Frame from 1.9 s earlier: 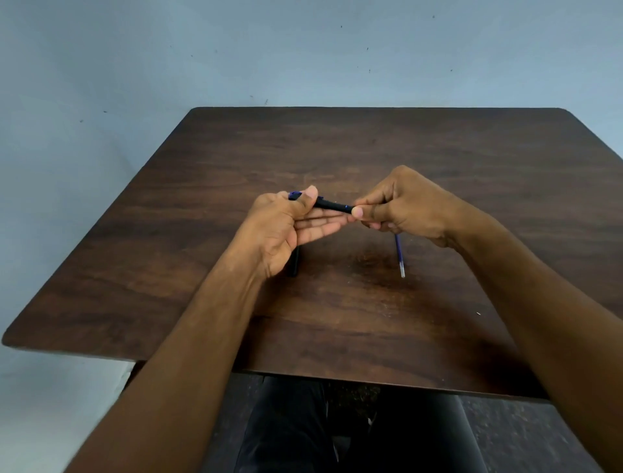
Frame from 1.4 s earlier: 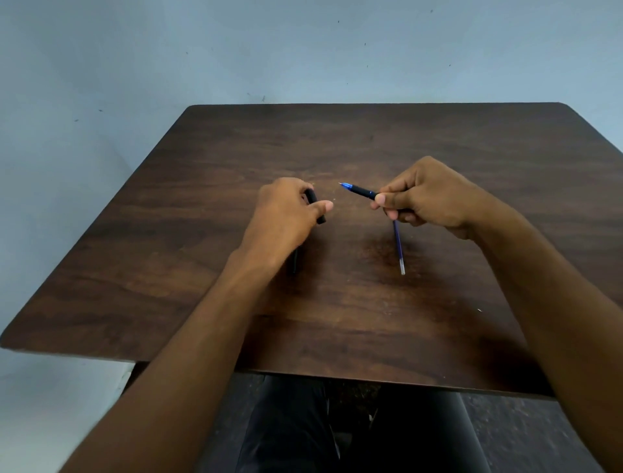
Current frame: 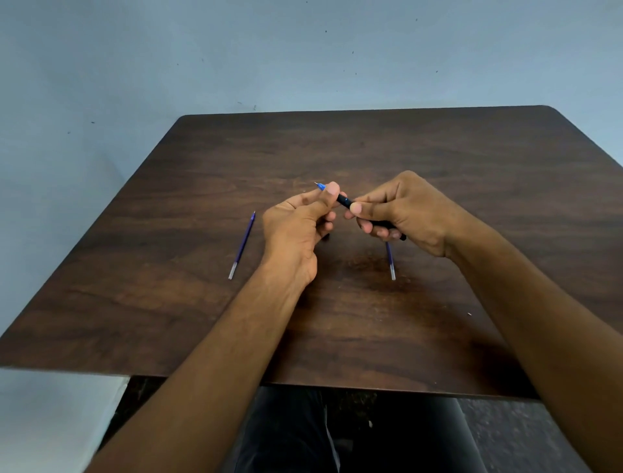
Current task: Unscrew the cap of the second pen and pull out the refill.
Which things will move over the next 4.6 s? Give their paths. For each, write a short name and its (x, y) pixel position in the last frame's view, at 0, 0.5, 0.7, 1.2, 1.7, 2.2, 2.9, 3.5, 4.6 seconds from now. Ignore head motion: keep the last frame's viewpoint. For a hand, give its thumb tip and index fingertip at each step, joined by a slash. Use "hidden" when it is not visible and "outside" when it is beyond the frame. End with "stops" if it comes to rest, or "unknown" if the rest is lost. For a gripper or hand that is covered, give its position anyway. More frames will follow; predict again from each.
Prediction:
black pen barrel: (376, 220) (374, 220) (376, 220) (373, 216) (372, 215) (369, 214) (371, 217) (382, 217) (364, 228)
black and blue pen tip section: (332, 194) (329, 195) (330, 195) (329, 190) (326, 187) (323, 186) (305, 181) (290, 185) (328, 249)
blue pen refill: hidden hidden hidden hidden hidden hidden (357, 211) (354, 203) (346, 200)
left hand: (338, 189)/(335, 196) (331, 190)/(327, 198) (330, 193)/(337, 185) (328, 182)/(336, 183) (326, 185)/(336, 183) (324, 181)/(331, 178) (311, 169)/(304, 183) (295, 169)/(293, 186) (343, 212)/(331, 223)
right hand: (354, 208)/(350, 220) (349, 210)/(345, 220) (353, 208)/(347, 220) (351, 204)/(346, 217) (350, 202)/(343, 214) (345, 201)/(341, 212) (342, 197)/(332, 200) (350, 200)/(348, 209) (343, 189)/(340, 200)

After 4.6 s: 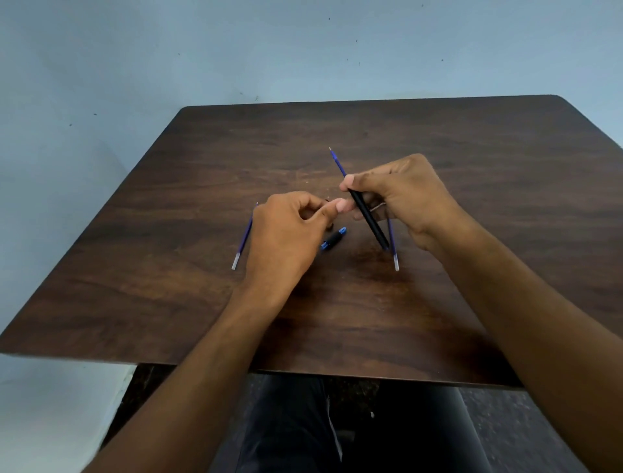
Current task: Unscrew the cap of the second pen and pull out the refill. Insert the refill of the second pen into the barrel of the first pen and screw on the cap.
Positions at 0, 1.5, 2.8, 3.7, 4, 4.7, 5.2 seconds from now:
black pen barrel: (368, 217) (222, 239) (306, 226) (337, 230) (344, 232) (342, 228) (327, 229)
blue pen refill: (350, 188) (257, 238) hidden (261, 234) stops
blue pen refill: (392, 237) (392, 237) (392, 237) (417, 176) (401, 164) (381, 178) (344, 210)
left hand: (347, 202)/(334, 213) (230, 223)/(219, 219) (318, 223)/(317, 215) (340, 228)/(346, 215) (347, 230)/(353, 218) (341, 225)/(347, 214) (326, 225)/(335, 216)
right hand: (347, 179)/(344, 189) (260, 215)/(265, 223) (382, 213)/(405, 216) (410, 170)/(416, 172) (400, 155)/(398, 166) (377, 173)/(373, 185) (367, 181)/(365, 188)

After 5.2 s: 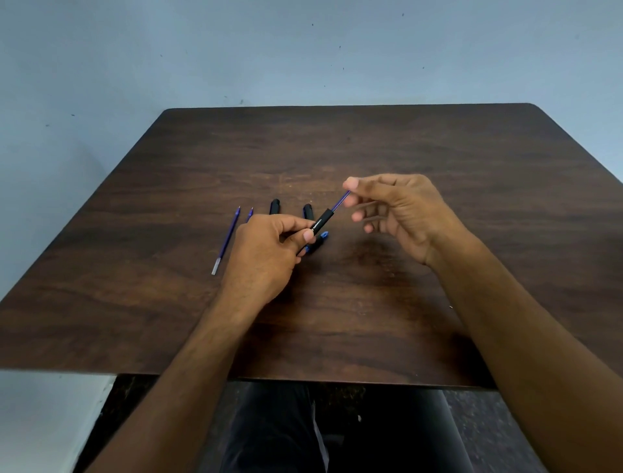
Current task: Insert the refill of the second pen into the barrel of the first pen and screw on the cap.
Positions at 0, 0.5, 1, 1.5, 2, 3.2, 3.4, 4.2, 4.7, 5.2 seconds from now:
black pen barrel: (309, 234) (291, 228) (248, 225) (247, 228) (250, 227) (267, 226) stops
black and blue pen tip section: (317, 243) (317, 243) (317, 243) (340, 210) (341, 212) (326, 218) (327, 217) (320, 216) stops
blue pen refill: (325, 216) (308, 215) (276, 217) (274, 223) (279, 222) (295, 222) hidden hidden hidden hidden
left hand: (307, 230)/(316, 221) (294, 226)/(301, 210) (255, 226)/(264, 209) (251, 230)/(262, 213) (254, 229)/(265, 210) (273, 227)/(284, 211) (274, 229)/(284, 210) (269, 228)/(279, 210) stops
right hand: (347, 186)/(346, 193) (340, 186)/(343, 194) (331, 221)/(326, 204) (326, 224)/(332, 217) (325, 222)/(329, 210) (320, 230)/(315, 212) (319, 227)/(317, 213) (328, 220)/(327, 209) (323, 197)/(331, 218) (319, 205)/(330, 219)

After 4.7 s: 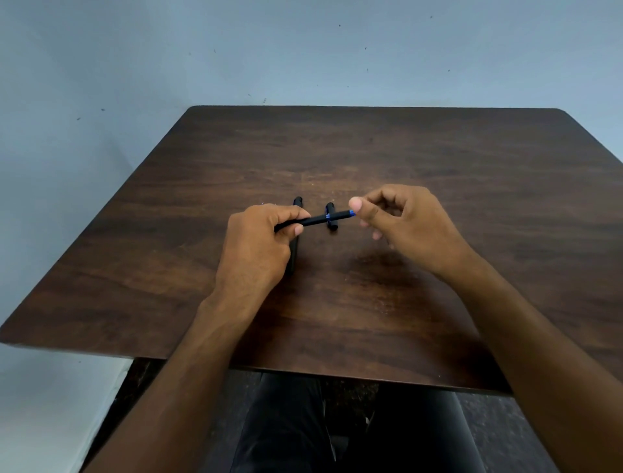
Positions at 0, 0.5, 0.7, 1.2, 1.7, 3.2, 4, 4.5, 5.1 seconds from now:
black pen barrel: (292, 224) (294, 225) (296, 225) (298, 225) (294, 224) (266, 229) (270, 223) (278, 224) (277, 225)
black pen cap: (331, 216) (331, 216) (331, 216) (331, 216) (331, 216) (331, 216) (358, 206) (330, 211) (321, 204)
black and blue pen tip section: (346, 215) (346, 217) (349, 218) (351, 217) (347, 215) (314, 220) (318, 215) hidden hidden
left hand: (298, 225)/(307, 208) (298, 226)/(307, 207) (301, 227)/(311, 210) (302, 227)/(313, 210) (299, 225)/(308, 208) (269, 230)/(277, 212) (275, 226)/(283, 209) (286, 225)/(292, 206) (281, 222)/(284, 204)
right hand: (354, 199)/(359, 219) (349, 206)/(358, 220) (352, 196)/(363, 233) (355, 193)/(362, 237) (348, 207)/(355, 227) (335, 201)/(346, 205) (363, 201)/(360, 208) (336, 205)/(335, 211) (327, 196)/(325, 204)

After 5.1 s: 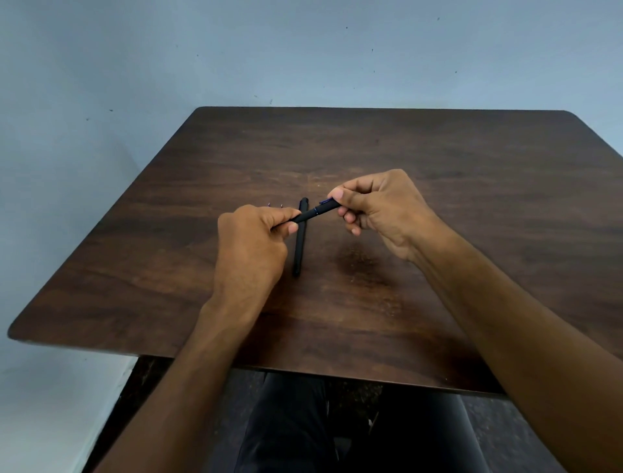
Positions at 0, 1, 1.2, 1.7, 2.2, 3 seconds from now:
black pen barrel: (284, 224) (314, 236) (321, 246) (318, 246) stops
black pen cap: (328, 204) (330, 203) (327, 209) (318, 212) (314, 215) (309, 212)
left hand: (288, 222)/(291, 203) (323, 228)/(315, 220) (311, 227)/(307, 227) (278, 215)/(274, 216) (279, 221)/(262, 217) (277, 222)/(270, 217)
right hand: (334, 196)/(331, 203) (332, 191)/(335, 195) (328, 197)/(333, 199) (310, 203)/(325, 204) (294, 207)/(317, 211) (303, 211)/(318, 216)

